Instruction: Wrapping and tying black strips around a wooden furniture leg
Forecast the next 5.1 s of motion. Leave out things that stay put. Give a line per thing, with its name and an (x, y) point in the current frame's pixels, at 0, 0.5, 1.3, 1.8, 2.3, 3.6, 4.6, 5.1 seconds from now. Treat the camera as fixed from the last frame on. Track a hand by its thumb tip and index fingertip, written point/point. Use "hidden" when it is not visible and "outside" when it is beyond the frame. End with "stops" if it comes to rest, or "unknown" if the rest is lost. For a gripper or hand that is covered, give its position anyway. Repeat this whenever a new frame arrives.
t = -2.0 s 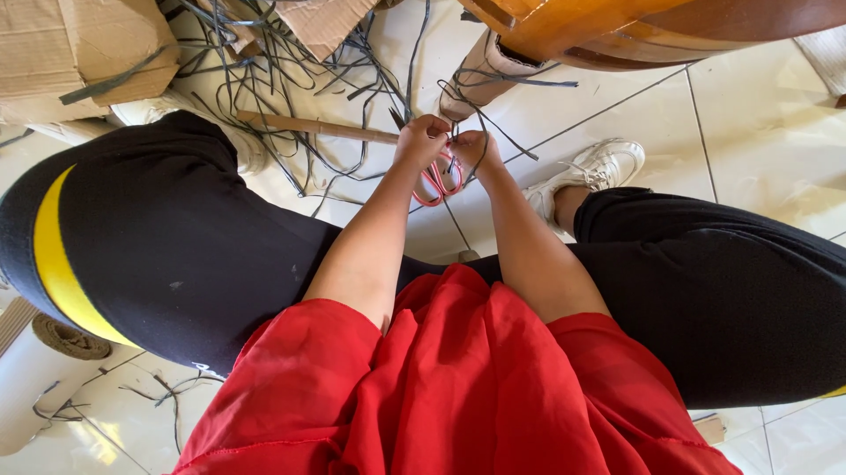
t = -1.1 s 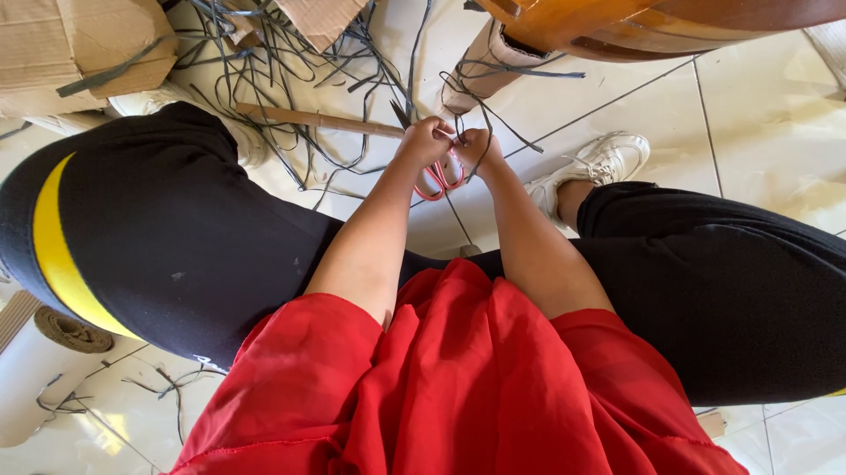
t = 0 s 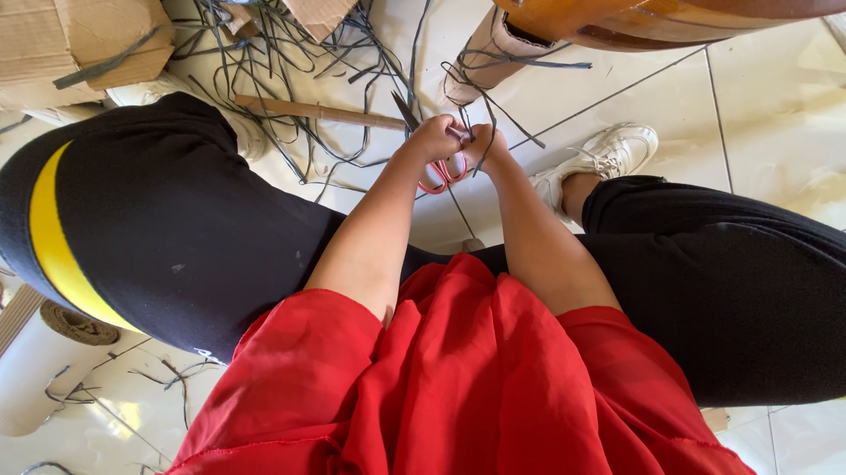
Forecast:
left hand: (458, 147)/(465, 134) (459, 135)/(460, 133) (461, 116)/(460, 117) (455, 116)/(456, 114) (455, 114)/(457, 113) (451, 127)/(453, 121) (450, 130)/(455, 127) (448, 134)/(454, 131)
right hand: (466, 142)/(466, 146) (463, 138)/(460, 149) (451, 142)/(453, 144) (465, 118)/(459, 134) (477, 110)/(464, 123) (461, 131)/(460, 141) stops

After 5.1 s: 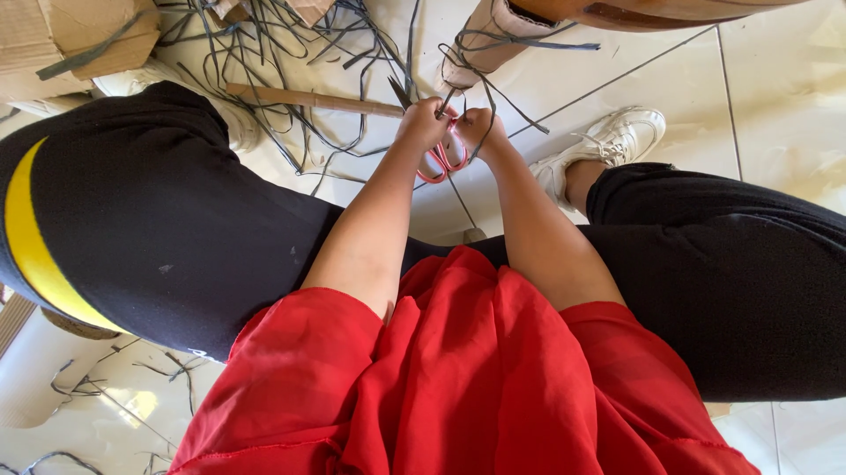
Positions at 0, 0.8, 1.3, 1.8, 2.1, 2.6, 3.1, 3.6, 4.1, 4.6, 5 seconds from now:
left hand: (449, 121)/(455, 119) (450, 125)/(454, 126) (451, 126)/(453, 126) (450, 127)/(455, 128) (447, 129)/(453, 129) (444, 127)/(449, 126) (451, 102)/(450, 96) (440, 97)/(446, 100) (441, 94)/(448, 102) (433, 73)/(445, 75) (452, 78)/(454, 91)
right hand: (460, 124)/(461, 134) (459, 122)/(459, 130) (458, 125)/(457, 132) (460, 125)/(457, 131) (461, 125)/(458, 132) (464, 124)/(459, 131) (464, 124)/(461, 134) (462, 122)/(460, 128) (471, 102)/(468, 108) (468, 96)/(466, 104) (472, 104)/(469, 113)

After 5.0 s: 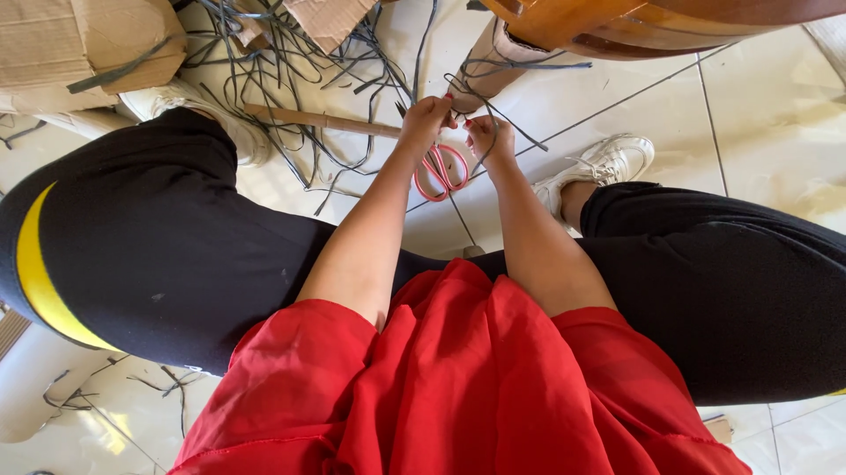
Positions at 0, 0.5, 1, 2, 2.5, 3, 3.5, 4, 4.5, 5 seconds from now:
left hand: (451, 98)/(453, 111) (463, 124)/(461, 117) (457, 126)/(458, 122) (461, 113)/(464, 120) (463, 102)/(458, 110) (463, 104)/(455, 110) (459, 105)/(455, 108) (459, 112)/(456, 112) (457, 121)/(452, 119) (451, 127)/(452, 123)
right hand: (469, 123)/(467, 131) (470, 124)/(467, 132) (468, 126)/(465, 133) (465, 133)/(463, 143) (468, 130)/(463, 135) (469, 129)/(463, 133) (465, 130)/(461, 139) (463, 134)/(459, 143) (460, 136)/(461, 140) (458, 139)/(459, 138)

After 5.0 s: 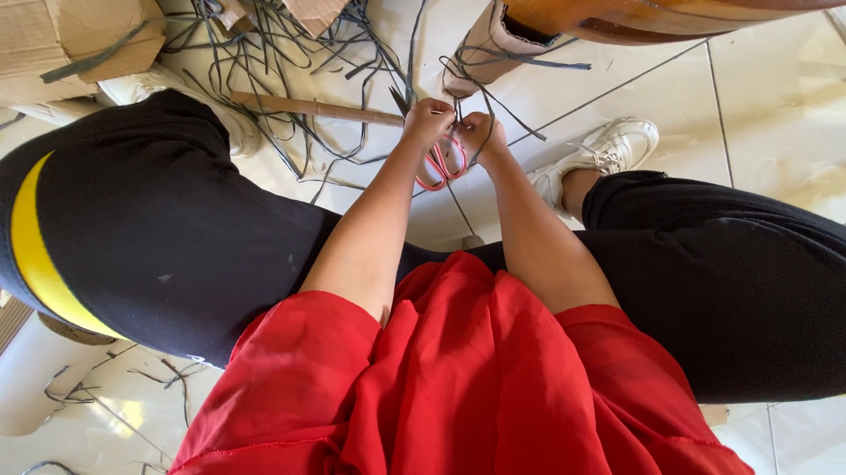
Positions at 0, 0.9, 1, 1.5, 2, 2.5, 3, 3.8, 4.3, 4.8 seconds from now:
left hand: (452, 117)/(452, 113) (448, 122)/(453, 117) (448, 123)/(453, 118) (448, 123)/(454, 118) (464, 106)/(460, 105) (460, 100)/(454, 103) (449, 98)/(452, 104) (455, 101)/(437, 83) stops
right hand: (458, 129)/(459, 129) (461, 130)/(458, 131) (462, 131)/(457, 132) (462, 134)/(458, 134) (466, 117)/(464, 117) (461, 111)/(461, 111) (460, 113)/(458, 114) (465, 117)/(463, 120) stops

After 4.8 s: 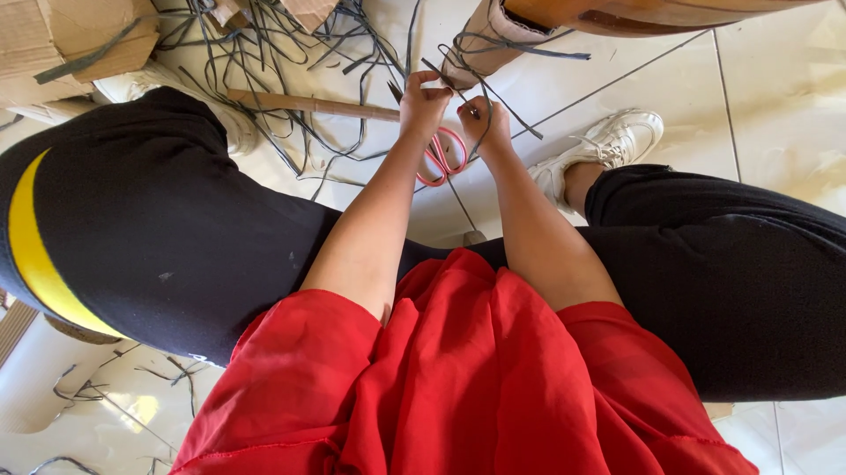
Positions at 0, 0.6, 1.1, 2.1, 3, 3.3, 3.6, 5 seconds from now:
left hand: (448, 94)/(436, 79) (446, 99)/(439, 86) (446, 104)/(447, 95) (447, 120)/(452, 113) (450, 127)/(453, 121) (448, 125)/(451, 120) (448, 117)/(452, 108) (440, 84)/(437, 66)

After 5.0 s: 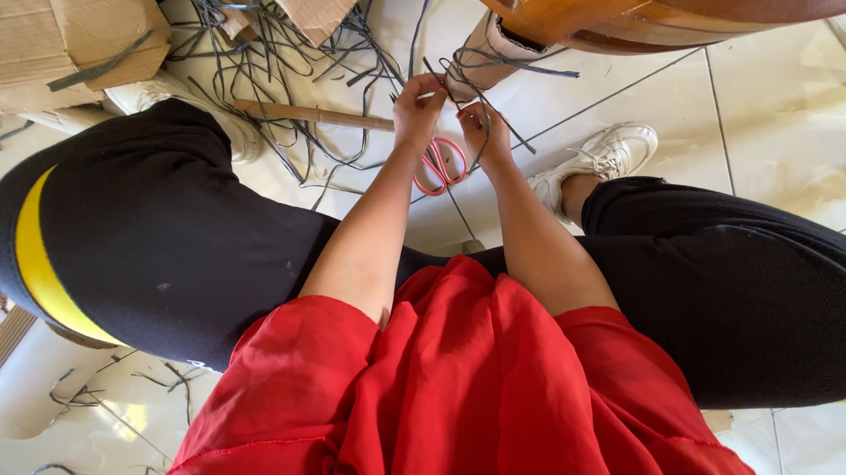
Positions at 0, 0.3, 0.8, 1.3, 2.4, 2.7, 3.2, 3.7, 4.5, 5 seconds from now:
left hand: (443, 95)/(439, 78) (430, 84)/(428, 82) (447, 99)/(446, 104) (457, 111)/(455, 108) (460, 109)/(454, 105) (458, 107)/(454, 105) (459, 110)/(455, 104) (461, 111)/(455, 109) stops

